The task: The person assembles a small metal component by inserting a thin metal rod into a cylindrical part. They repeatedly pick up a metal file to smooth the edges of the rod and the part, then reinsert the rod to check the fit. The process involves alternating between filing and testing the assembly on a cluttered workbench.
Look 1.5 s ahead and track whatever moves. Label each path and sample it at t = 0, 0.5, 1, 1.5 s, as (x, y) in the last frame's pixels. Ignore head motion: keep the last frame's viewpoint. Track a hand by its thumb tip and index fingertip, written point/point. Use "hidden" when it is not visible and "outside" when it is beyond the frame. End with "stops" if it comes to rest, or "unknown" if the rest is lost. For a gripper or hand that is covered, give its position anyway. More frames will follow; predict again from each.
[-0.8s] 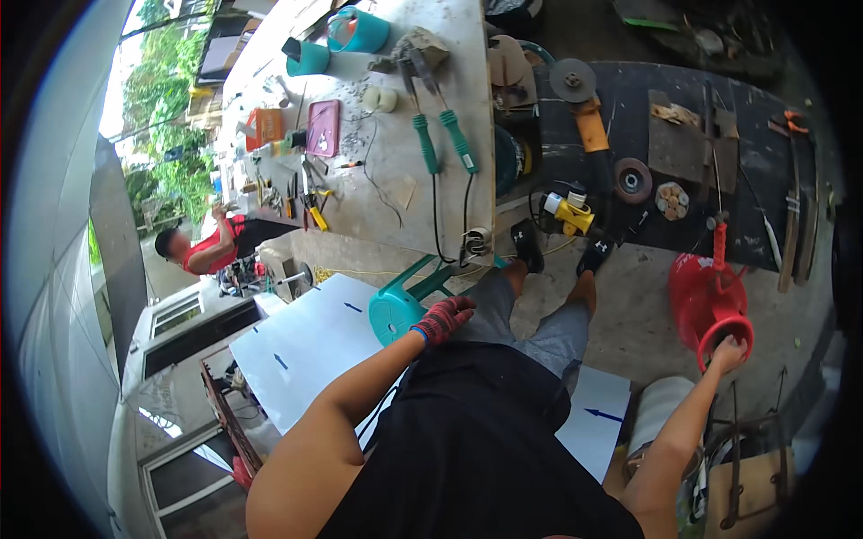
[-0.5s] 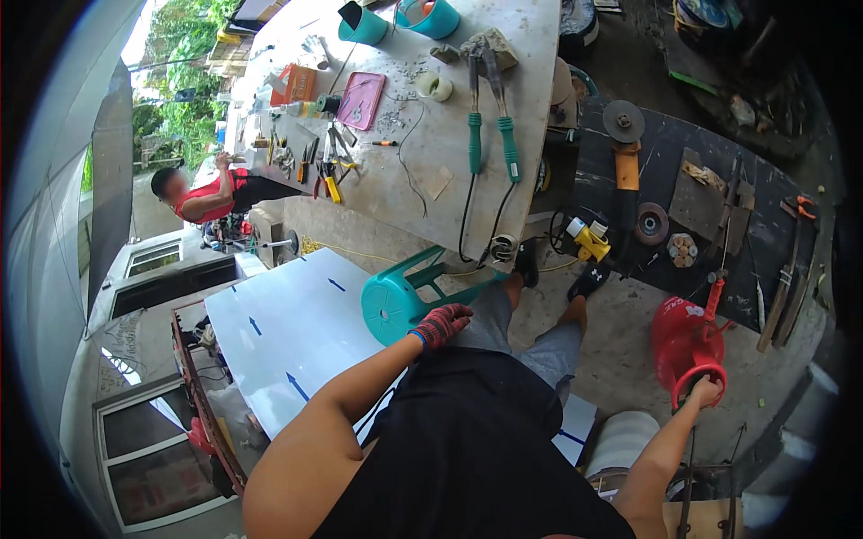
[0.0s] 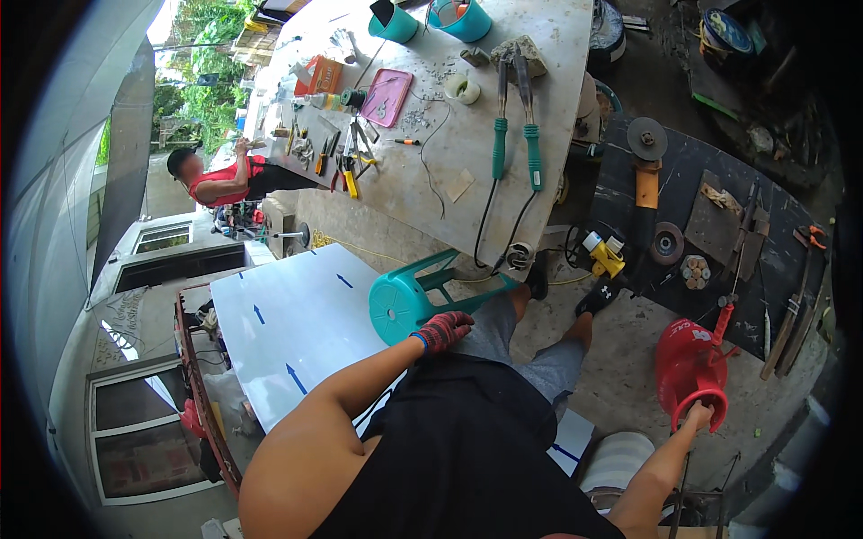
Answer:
right hand: (701, 401)/(711, 404) (724, 346)/(731, 344) (659, 231)/(678, 222) (640, 198)/(666, 196)

